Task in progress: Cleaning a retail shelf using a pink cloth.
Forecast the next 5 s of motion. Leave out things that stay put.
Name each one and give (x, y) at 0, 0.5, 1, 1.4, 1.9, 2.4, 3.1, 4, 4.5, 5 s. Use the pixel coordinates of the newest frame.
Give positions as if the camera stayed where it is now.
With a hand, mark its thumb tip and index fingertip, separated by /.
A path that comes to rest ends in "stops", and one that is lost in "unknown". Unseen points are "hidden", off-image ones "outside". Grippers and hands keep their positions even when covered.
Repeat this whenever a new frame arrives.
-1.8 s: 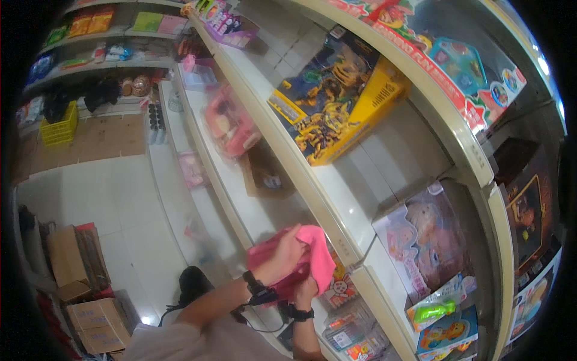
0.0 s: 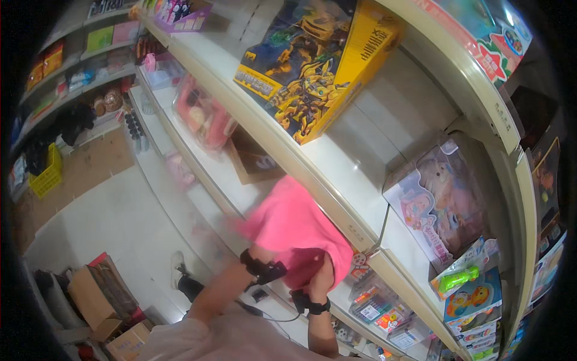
pink cloth: (293, 233) (279, 214) (227, 156) (193, 114) (171, 86) (155, 39) (179, 70) (210, 113) (223, 133) (271, 193)
left hand: (288, 219)/(292, 213) (273, 196)/(276, 190) (233, 140)/(237, 135) (197, 89)/(201, 84) (180, 79)/(179, 71) (162, 31)/(167, 22) (181, 81)/(193, 71) (200, 137)/(212, 128) (210, 158)/(224, 150) (249, 197)/(258, 184)
right hand: (326, 253)/(315, 254) (318, 239)/(310, 239) (274, 176)/(267, 175) (235, 140)/(232, 137) (183, 93)/(183, 93) (159, 54)/(161, 46) (182, 65)/(186, 63) (210, 101)/(219, 98) (237, 129)/(239, 131) (305, 200)/(311, 197)

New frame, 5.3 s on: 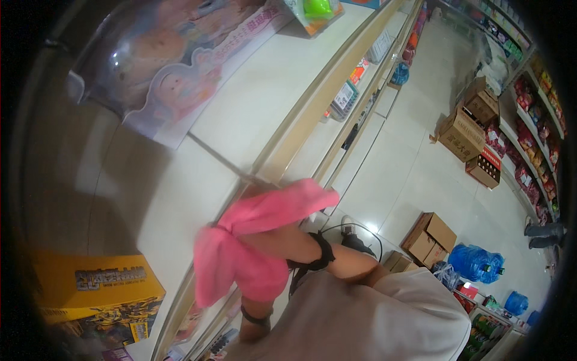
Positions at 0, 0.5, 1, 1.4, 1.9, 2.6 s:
pink cloth: (242, 245) (233, 266) (186, 339) (188, 335) (216, 277) (254, 255)
left hand: (254, 255)/(234, 246) (246, 273)/(226, 266) (188, 341)/(164, 335) (205, 321)/(191, 317) (238, 280)/(219, 270) (261, 256)/(243, 242)
right hand: (235, 229)/(229, 218) (226, 256)/(218, 248) (179, 341)/(174, 334) (172, 348)/(162, 344) (211, 282)/(203, 276) (247, 229)/(232, 223)

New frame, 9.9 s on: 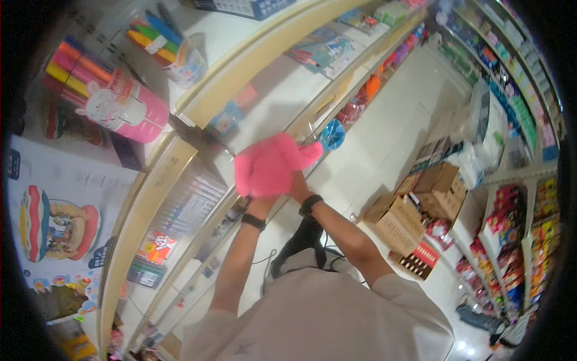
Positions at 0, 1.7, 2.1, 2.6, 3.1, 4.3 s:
pink cloth: (272, 165) (309, 111) (301, 115) (283, 156) (248, 217) (222, 221)
left hand: (279, 178)/(278, 165) (316, 137)/(314, 132) (313, 136)/(313, 136) (304, 170)/(295, 156) (229, 221)/(232, 220) (217, 221)/(216, 211)
right hand: (274, 178)/(279, 154) (316, 89)/(318, 86) (313, 88)/(314, 89) (293, 128)/(283, 128) (241, 179)/(240, 178) (219, 228)/(209, 223)

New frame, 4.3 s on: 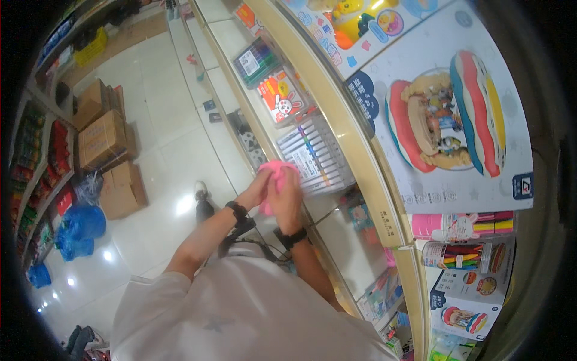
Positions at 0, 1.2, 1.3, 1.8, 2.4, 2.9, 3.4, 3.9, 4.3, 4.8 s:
pink cloth: (275, 176) (242, 114) (237, 106) (240, 103) (254, 130) (269, 155) (301, 206) (287, 201) (287, 211) (293, 221)
left hand: (273, 167)/(282, 168) (239, 117)/(248, 115) (233, 107)/(241, 105) (239, 101)/(245, 102) (251, 136)/(261, 135) (262, 161)/(274, 163) (292, 200)/(302, 208) (275, 182)/(285, 192) (270, 190)/(275, 193) (286, 205)/(305, 184)
right hand: (274, 177)/(282, 167) (236, 115)/(249, 101) (235, 108)/(247, 93) (237, 108)/(246, 94) (249, 137)/(255, 123) (259, 171)/(266, 151) (288, 214)/(295, 206) (286, 211)/(296, 206) (297, 226)/(314, 217) (306, 241)/(324, 233)

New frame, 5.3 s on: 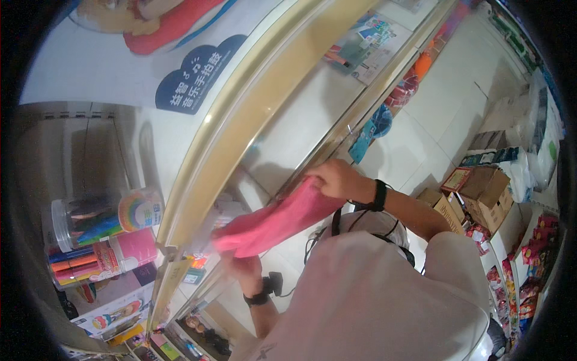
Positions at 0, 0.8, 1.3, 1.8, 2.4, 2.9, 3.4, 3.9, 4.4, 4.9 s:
pink cloth: (278, 219) (313, 114) (289, 147) (297, 143) (330, 101) (311, 127) (323, 130) (340, 105) (326, 119) (314, 137)
left hand: (229, 245)/(220, 225) (327, 163)/(311, 140) (299, 197)/(285, 176) (298, 189)/(289, 169) (342, 143)/(331, 117) (315, 175)/(305, 150) (317, 160)/(312, 136) (338, 135)/(335, 108) (329, 147)/(326, 126) (326, 165)/(317, 143)
right hand: (317, 182)/(311, 177) (319, 144)/(319, 119) (291, 177)/(293, 154) (295, 175)/(293, 156) (331, 127)/(328, 105) (309, 152)/(318, 125) (321, 138)/(349, 121) (361, 94)/(353, 94) (349, 113)/(336, 114) (331, 145)/(321, 140)

